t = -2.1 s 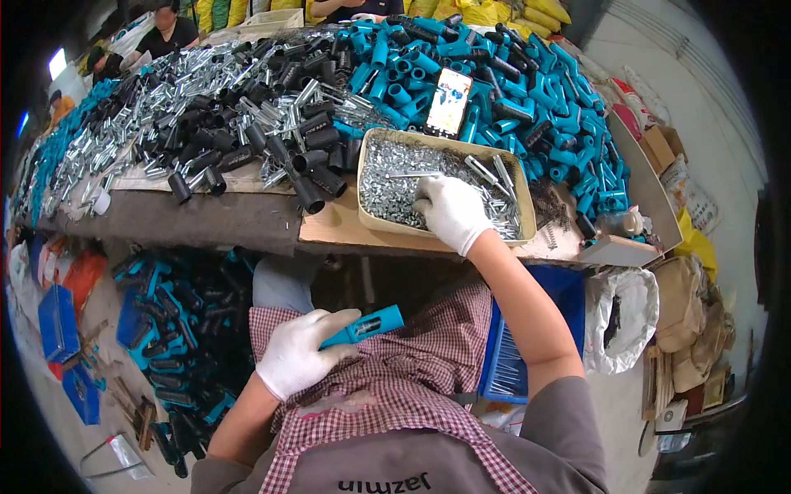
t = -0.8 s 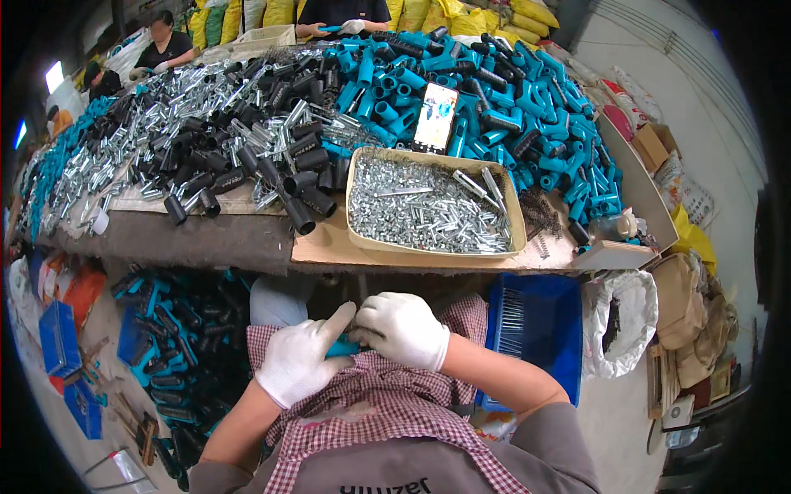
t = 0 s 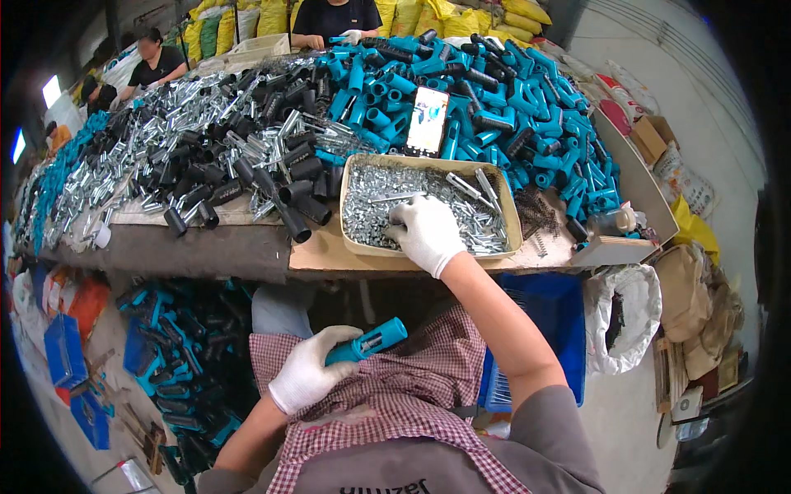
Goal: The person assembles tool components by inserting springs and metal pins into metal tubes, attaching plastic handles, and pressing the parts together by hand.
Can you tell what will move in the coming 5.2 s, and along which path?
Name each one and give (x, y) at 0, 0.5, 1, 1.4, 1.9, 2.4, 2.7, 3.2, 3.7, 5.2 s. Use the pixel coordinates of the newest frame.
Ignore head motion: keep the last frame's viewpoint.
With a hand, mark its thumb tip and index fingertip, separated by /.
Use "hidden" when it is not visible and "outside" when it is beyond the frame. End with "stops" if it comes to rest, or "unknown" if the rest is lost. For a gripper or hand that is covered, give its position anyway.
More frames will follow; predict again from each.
teal slotted housing with metal barrel: (366, 343) (356, 334) (334, 315) (328, 301) (336, 307) (293, 306) (283, 310) (326, 317) (342, 337) (362, 343)
black plastic sleeve: (314, 209) (314, 209) (314, 209) (314, 209) (314, 209) (314, 209) (311, 206) (340, 254) (360, 303) (385, 333)
left hand: (356, 370)/(353, 332) (349, 361)/(343, 325) (323, 338)/(330, 314) (322, 331)/(325, 300) (326, 332)/(332, 306) (282, 321)/(298, 298) (273, 326)/(287, 306) (313, 341)/(325, 316) (342, 338)/(344, 313) (378, 365)/(372, 320)
right hand: (394, 227)/(400, 223) (386, 229)/(392, 221) (389, 225)/(393, 221) (333, 317)/(347, 304) (338, 319)/(353, 305) (301, 292)/(305, 269) (320, 214)/(322, 202) (346, 266)/(351, 227) (355, 318)/(363, 268) (402, 325)/(385, 297)

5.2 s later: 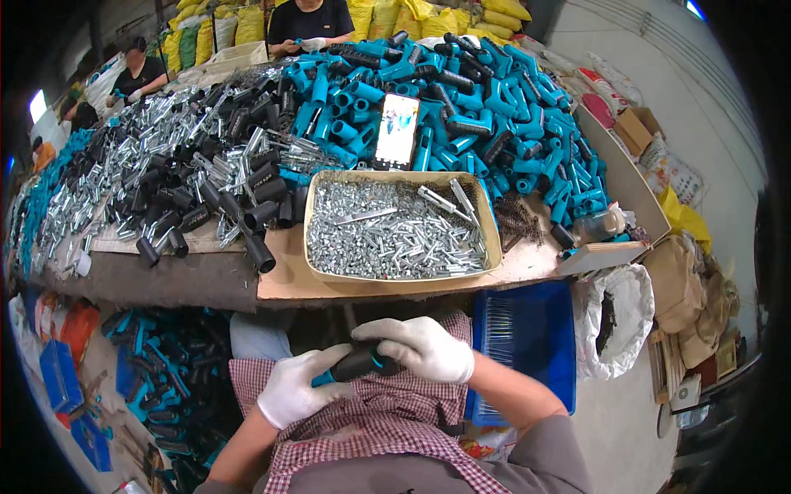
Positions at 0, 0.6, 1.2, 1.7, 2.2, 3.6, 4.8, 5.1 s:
teal slotted housing with metal barrel: (334, 374) (319, 368) (321, 375) (306, 390) (297, 431) (296, 413) (300, 410) (304, 399)
black plastic sleeve: (357, 363) (340, 351) (346, 358) (331, 378) (332, 423) (319, 414) (312, 414) (327, 395)
teal pistol-grip handle: hidden (489, 121) (440, 296) (407, 365) (390, 372) (398, 397) (375, 400) (390, 384)
left hand: (353, 394)/(344, 349) (345, 382)/(329, 339) (350, 389)/(333, 345) (332, 408)/(324, 365) (317, 430)/(337, 412) (303, 422)/(302, 398) (319, 412)/(316, 393) (297, 396)/(295, 386)
right hand: (373, 356)/(354, 328) (479, 135)/(476, 119) (478, 272)/(438, 265) (399, 355)/(371, 338) (386, 411)/(361, 416) (429, 315)/(386, 297) (399, 341)/(375, 329) (370, 344)/(370, 348)

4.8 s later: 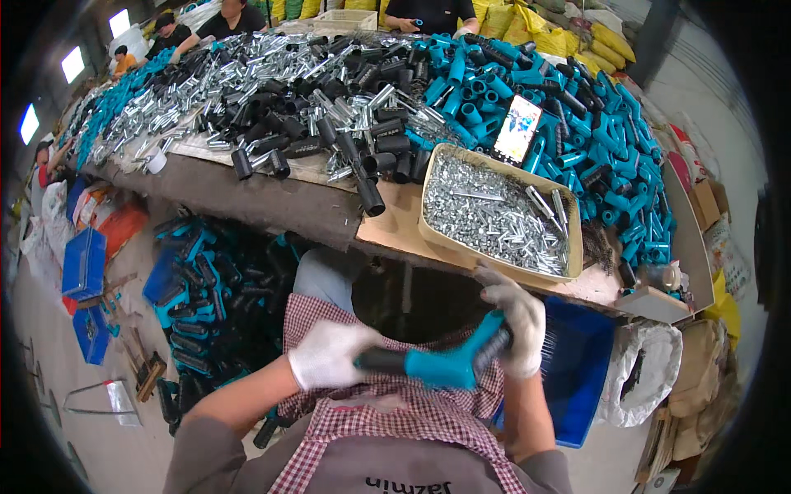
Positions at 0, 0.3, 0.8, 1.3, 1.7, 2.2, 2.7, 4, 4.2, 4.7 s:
teal slotted housing with metal barrel: (355, 359) (364, 349) (435, 306) (426, 329) (413, 329) (411, 339) (414, 355) (412, 374) (416, 351) (426, 359)
black plastic sleeve: (382, 362) (393, 350) (439, 341) (428, 356) hidden hidden hidden hidden hidden hidden
teal pistol-grip handle: (460, 359) (452, 358) (441, 369) (434, 382) (466, 350) (490, 361) (485, 365) (505, 358) stops
short metal nozzle: hidden hidden hidden (324, 175) (327, 226) (357, 300) (356, 324) (363, 361) (356, 325) (369, 341)
left hand: (373, 367)/(377, 347) (359, 344)/(361, 334) (325, 164)/(322, 157) (321, 174)/(317, 169) (333, 233)/(333, 226) (364, 312)/(356, 296) (356, 338)/(368, 314) (355, 369)/(368, 361) (361, 347)/(363, 325) (378, 350)/(385, 335)
right hand: (506, 306)/(478, 293) (448, 313)/(443, 318) (427, 334)/(425, 305) (413, 342)/(410, 312) (393, 339)/(399, 301) (394, 346)/(401, 312) (391, 362)/(394, 335) (398, 381)/(388, 359) (405, 362)/(406, 335) (409, 369)/(409, 341)

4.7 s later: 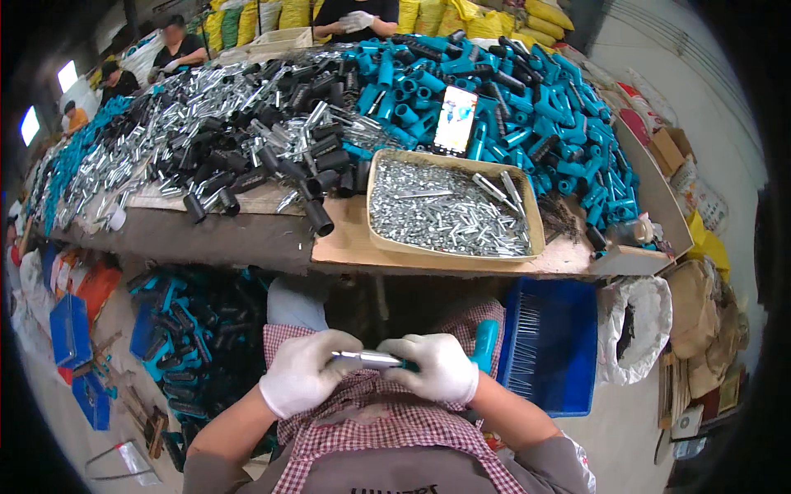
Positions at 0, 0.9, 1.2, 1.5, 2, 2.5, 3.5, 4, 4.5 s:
teal slotted housing with metal barrel: (403, 364) (420, 374) (423, 369) (420, 354) (428, 327) (381, 327) hidden hidden hidden
teal pistol-grip handle: (483, 347) (472, 349) (468, 349) (476, 329) (364, 366) (367, 357) (395, 345) (390, 340) (329, 324)
short metal nozzle: (342, 358) (368, 371) (367, 369) (353, 346) (499, 254) hidden hidden hidden hidden
left hand: (353, 365)/(356, 349) (375, 403)/(377, 383) (370, 386)/(371, 358) (368, 368)/(371, 337) (368, 383)/(374, 318) (356, 364)/(359, 334) (397, 351)/(384, 335) (393, 348)/(387, 340) (326, 355)/(314, 323)
right hand: (388, 377)/(383, 350) (404, 390)/(393, 373) (408, 388)/(397, 364) (409, 369)/(399, 343) (470, 306)/(437, 295) (376, 339)/(378, 328) (385, 331)/(382, 322) (388, 317)/(384, 314) (422, 323)/(415, 316)

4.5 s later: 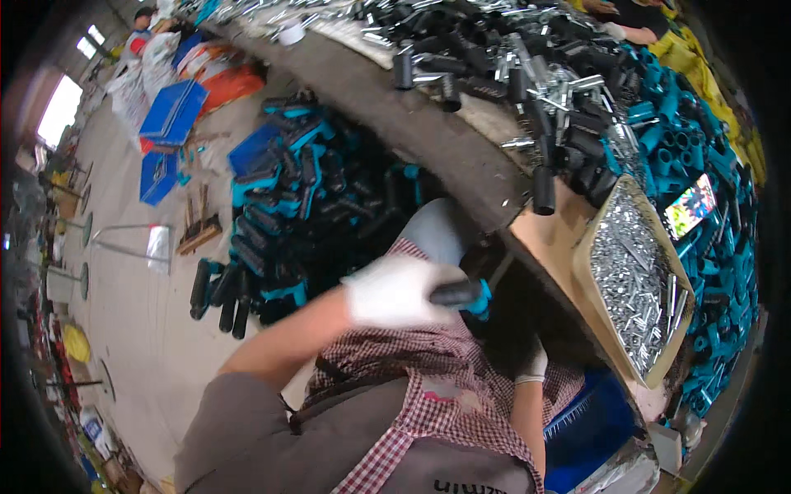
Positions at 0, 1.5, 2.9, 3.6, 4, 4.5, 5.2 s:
slotted metal tube with pin: hidden hidden (612, 278) (547, 326) (513, 335) (493, 353) (478, 327)
short metal nozzle: hidden hidden (535, 50) (462, 121) (480, 305) (476, 345) hidden
left hand: (441, 322)/(452, 280) (503, 119)/(508, 114) (531, 53)/(532, 44) (470, 133)/(474, 96) (470, 327)/(503, 291) (478, 376)/(499, 352) (485, 357)/(485, 316)
right hand: (512, 331)/(512, 320) (578, 136)/(574, 131) (627, 334)/(620, 327) (555, 376)/(545, 368) (541, 379)/(543, 372) (565, 374)/(581, 349) (668, 275)/(670, 274)

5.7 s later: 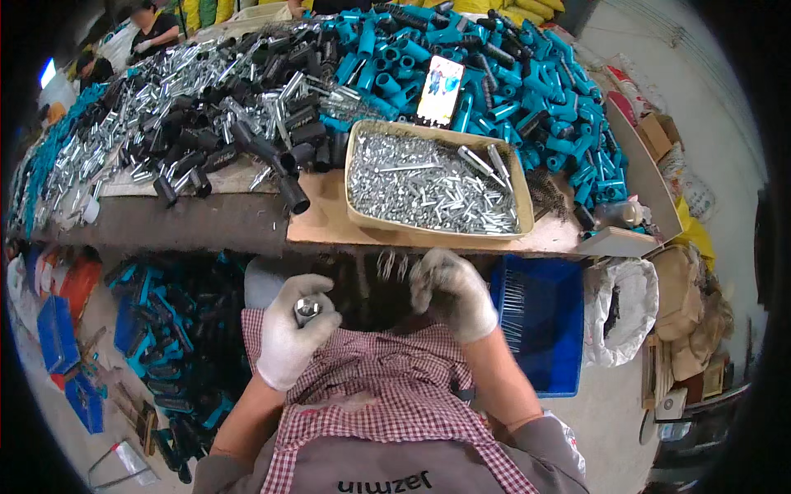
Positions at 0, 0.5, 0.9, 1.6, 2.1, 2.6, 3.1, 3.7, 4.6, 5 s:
slotted metal tube with pin: (307, 309) (323, 332) (318, 325) (337, 337) (351, 308) (373, 334) (348, 239) (356, 275) (381, 335) (377, 331)
short metal nozzle: hidden hidden hidden hidden hidden hidden (319, 185) (311, 251) (351, 342) (350, 340)
dark coil springs: (398, 267) (375, 319) (364, 324) (365, 324) (392, 309) (398, 319) (382, 297) (390, 300) hidden hidden
left hand: (328, 314)/(324, 288) (355, 334)/(344, 312) (344, 330)/(341, 315) (354, 337)/(350, 326) (374, 315)/(372, 306) (386, 329)/(384, 319) (332, 181)/(328, 154) (304, 237)/(299, 222) (370, 348)/(367, 331) (369, 343)/(367, 326)
right hand: (440, 272)/(427, 268) (402, 322)/(394, 320) (388, 336)/(378, 332) (371, 335)/(351, 326) (412, 302)/(375, 295) (379, 322)/(378, 305) (403, 304)/(395, 289) (408, 307)/(394, 293) (510, 312)/(509, 308) (497, 313)/(496, 308)

